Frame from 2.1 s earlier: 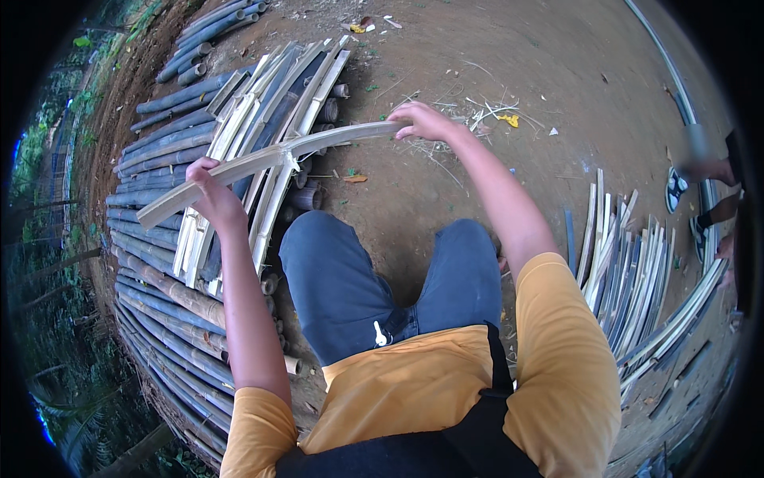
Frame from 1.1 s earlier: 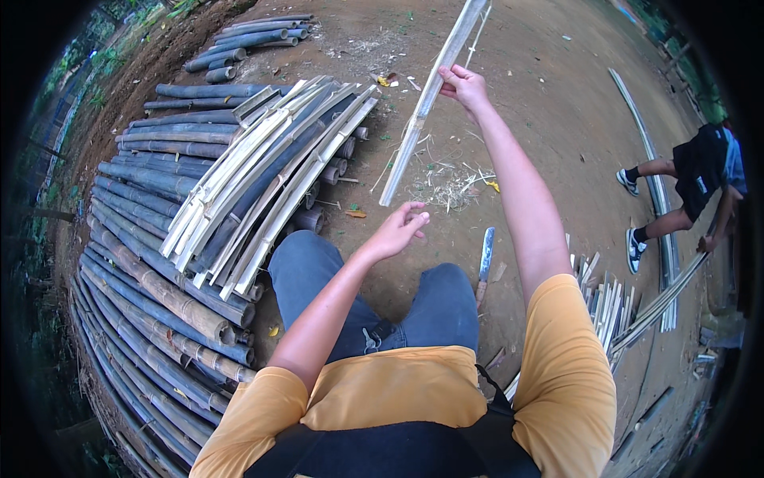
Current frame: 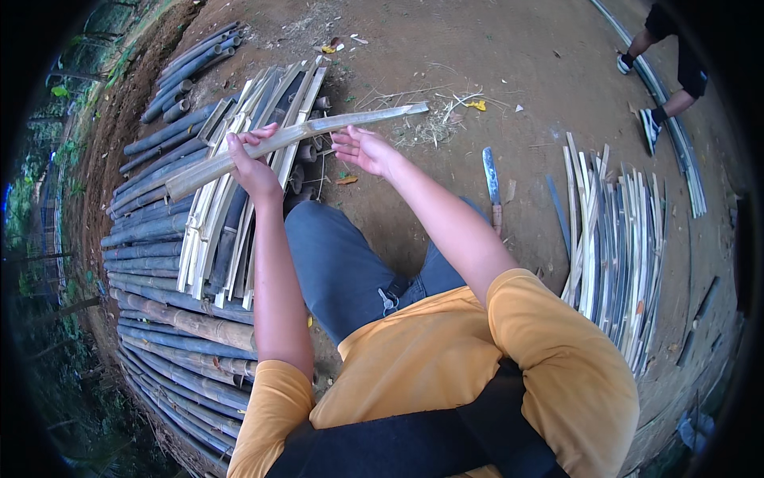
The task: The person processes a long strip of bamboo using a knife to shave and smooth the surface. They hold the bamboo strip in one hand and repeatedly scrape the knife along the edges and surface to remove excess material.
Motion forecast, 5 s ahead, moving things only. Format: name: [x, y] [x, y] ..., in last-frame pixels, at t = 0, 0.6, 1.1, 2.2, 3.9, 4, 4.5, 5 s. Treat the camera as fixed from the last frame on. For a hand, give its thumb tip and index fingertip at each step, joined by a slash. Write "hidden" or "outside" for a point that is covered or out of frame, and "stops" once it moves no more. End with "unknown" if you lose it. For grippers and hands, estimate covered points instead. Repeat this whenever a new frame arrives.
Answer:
long pale bamboo strip: [304, 130] [313, 134] [301, 118] [307, 103] [310, 110] [316, 108] [302, 113] [296, 122]
long knife with wooden handle: [492, 189] [496, 190] [494, 186] [502, 155] [335, 118] [360, 112] [341, 114] [338, 113]
left hand: [227, 140]/[252, 143] [222, 151]/[241, 159] [248, 128]/[242, 124] [276, 99]/[262, 92] [267, 113]/[266, 117] [265, 111]/[264, 115] [246, 126]/[245, 129] [228, 146]/[228, 148]
right hand: [353, 125]/[342, 129] [489, 224]/[503, 220] [491, 219]/[499, 219] [501, 177]/[504, 186] [347, 163]/[360, 166] [361, 145]/[374, 150] stops

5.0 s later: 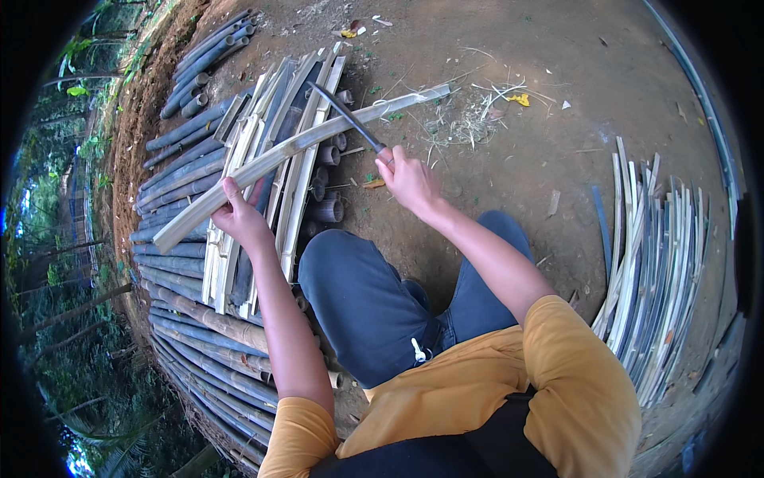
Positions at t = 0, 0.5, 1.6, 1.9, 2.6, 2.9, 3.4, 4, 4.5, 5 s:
long pale bamboo strip: [304, 140] [305, 135] [311, 125] [311, 124] [305, 109] [272, 99] [260, 182] [258, 177] [277, 164] [267, 177]
long knife with wooden handle: [356, 123] [397, 114] [422, 104] [424, 107] [432, 99] [437, 110] [428, 152] [428, 150] [463, 149] [433, 134]
left hand: [226, 179]/[228, 177] [217, 176]/[217, 176] [213, 168]/[210, 169] [214, 162]/[211, 164] [211, 131]/[219, 131] [155, 104]/[173, 116] [155, 177]/[182, 193] [150, 171]/[178, 183] [149, 173]/[182, 189] [145, 197]/[177, 198]
right hand: [388, 157]/[403, 158] [415, 144]/[426, 148] [437, 133]/[448, 137] [438, 136]/[448, 140] [451, 130]/[461, 127] [456, 141]/[463, 138] [440, 178]/[455, 178] [455, 172]/[461, 170] [468, 170]/[476, 168] [457, 171]/[461, 167]

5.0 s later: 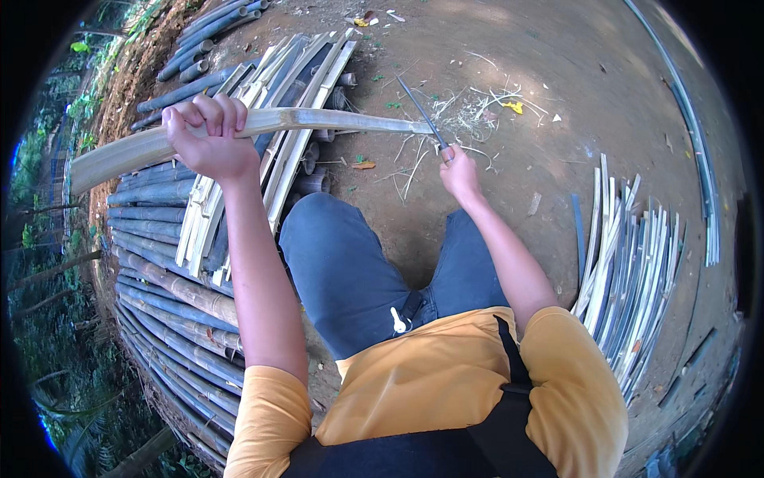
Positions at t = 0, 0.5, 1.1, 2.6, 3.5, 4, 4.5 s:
long pale bamboo strip: [286, 118] [279, 126] [302, 151] [280, 172] [270, 161] [283, 145] [289, 129]
long knife with wooden handle: [429, 122] [404, 110] [366, 139] [397, 139] [383, 127] [417, 132] [431, 140]
left hand: [163, 114]/[193, 123] [178, 104]/[197, 115] [212, 130]/[225, 142] [235, 142]/[245, 162] [208, 139]/[217, 157] [198, 121]/[209, 138] [171, 129]/[184, 145]
right hand: [447, 158]/[450, 156] [444, 164]/[447, 153] [406, 207]/[412, 193] [429, 196]/[435, 184] [423, 184]/[427, 176] [431, 168]/[436, 163] [438, 171]/[441, 165]

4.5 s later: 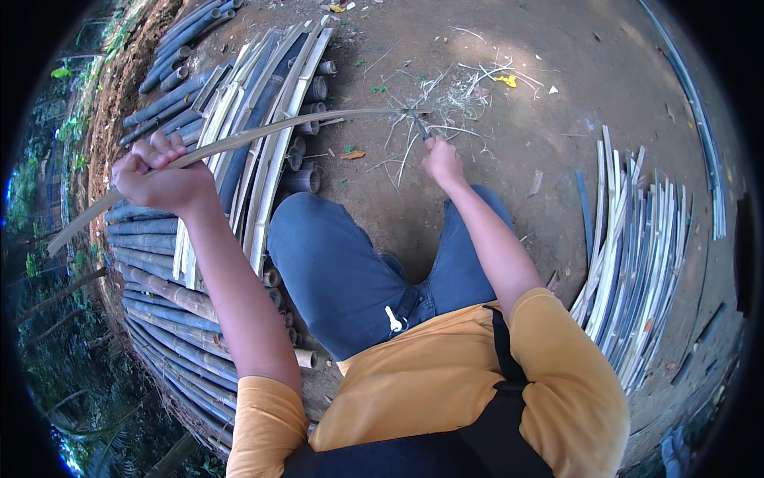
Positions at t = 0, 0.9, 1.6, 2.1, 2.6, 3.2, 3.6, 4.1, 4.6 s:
long pale bamboo strip: [251, 135] [265, 131] [252, 121] [251, 123] [227, 130] [212, 111] [211, 105] [216, 130] [239, 140]
long knife with wooden handle: [418, 123] [389, 114] [410, 112] [408, 113] [423, 121] [431, 111] [450, 112] [416, 94] [328, 117]
left hand: [129, 159]/[145, 172] [122, 170]/[134, 188] [118, 151]/[127, 164] [118, 155]/[126, 167] [124, 146]/[135, 161] [114, 129]/[146, 116] [142, 90]/[157, 80] [172, 102]/[168, 117] [164, 126]/[172, 142]
right hand: [428, 155]/[431, 148] [420, 146]/[423, 143] [429, 147]/[433, 142] [431, 142]/[434, 140] [440, 150]/[445, 149] [445, 132]/[449, 135] [461, 149]/[462, 151] [433, 150]/[439, 150] [379, 186]/[386, 173]

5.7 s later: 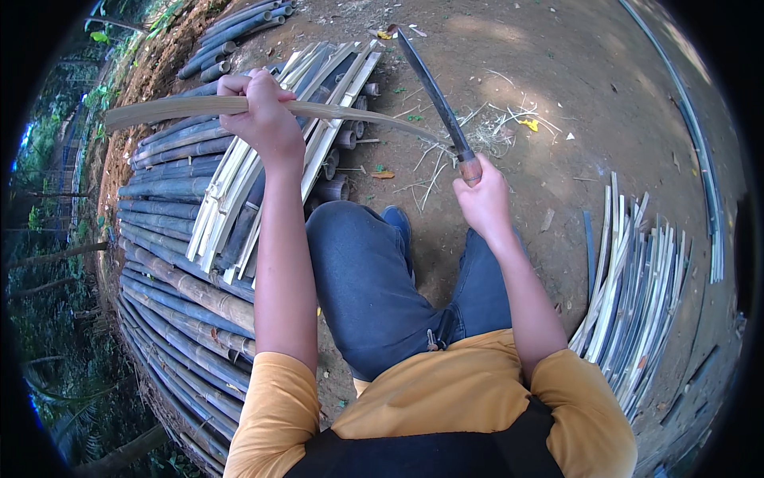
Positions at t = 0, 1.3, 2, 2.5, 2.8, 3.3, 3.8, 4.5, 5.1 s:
long pale bamboo strip: [313, 110] [294, 118] [275, 128] [296, 120] [300, 126] [303, 134] [302, 133] [298, 142] [298, 145]
long knife with wooden handle: [444, 112] [416, 124] [404, 130] [443, 141] [437, 140] [427, 148] [453, 153] stops
left hand: [258, 74]/[258, 92] [254, 85]/[252, 101] [232, 107]/[231, 123] [222, 105]/[221, 122] [211, 115]/[207, 133] [196, 132]/[195, 148] [191, 126]/[195, 139] [186, 138]/[188, 140] [184, 147]/[184, 148]
right hand: [459, 181]/[465, 174] [445, 181]/[450, 173] [439, 173]/[443, 170] [457, 174]/[460, 171] [453, 175]/[457, 172] [453, 181]/[457, 178] [465, 176]/[469, 179] [466, 164]/[471, 167] [466, 170]/[471, 173]

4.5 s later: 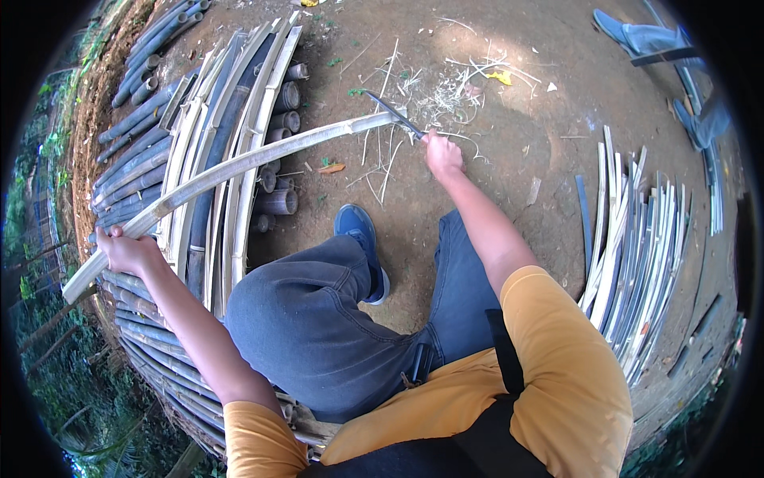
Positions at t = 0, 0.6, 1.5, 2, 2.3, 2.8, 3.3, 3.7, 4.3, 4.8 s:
long pale bamboo strip: [217, 174] [220, 174] [220, 177] [224, 179] [228, 185] [221, 183] [218, 184] [199, 196] [153, 197] [163, 219]
long knife with wooden handle: [402, 119] [404, 123] [421, 126] [397, 124] [391, 128] [403, 124] [429, 125] [439, 136] [506, 168] [516, 199]
left hand: [100, 228]/[105, 224] [103, 235]/[106, 230] [107, 234]/[108, 229] [106, 244]/[117, 247] [112, 251]/[124, 259] [108, 243]/[120, 257] [108, 242]/[118, 251] [101, 240]/[107, 241] [98, 180]/[89, 166] [133, 198]/[137, 166]
right hand: [427, 139]/[435, 140] [428, 146]/[435, 147] [438, 152]/[445, 153] [429, 147]/[434, 147] [426, 145]/[432, 146] [431, 147]/[437, 147] [451, 153]/[456, 152] [455, 158]/[461, 161] [525, 194]/[531, 193] [539, 225]/[537, 218]

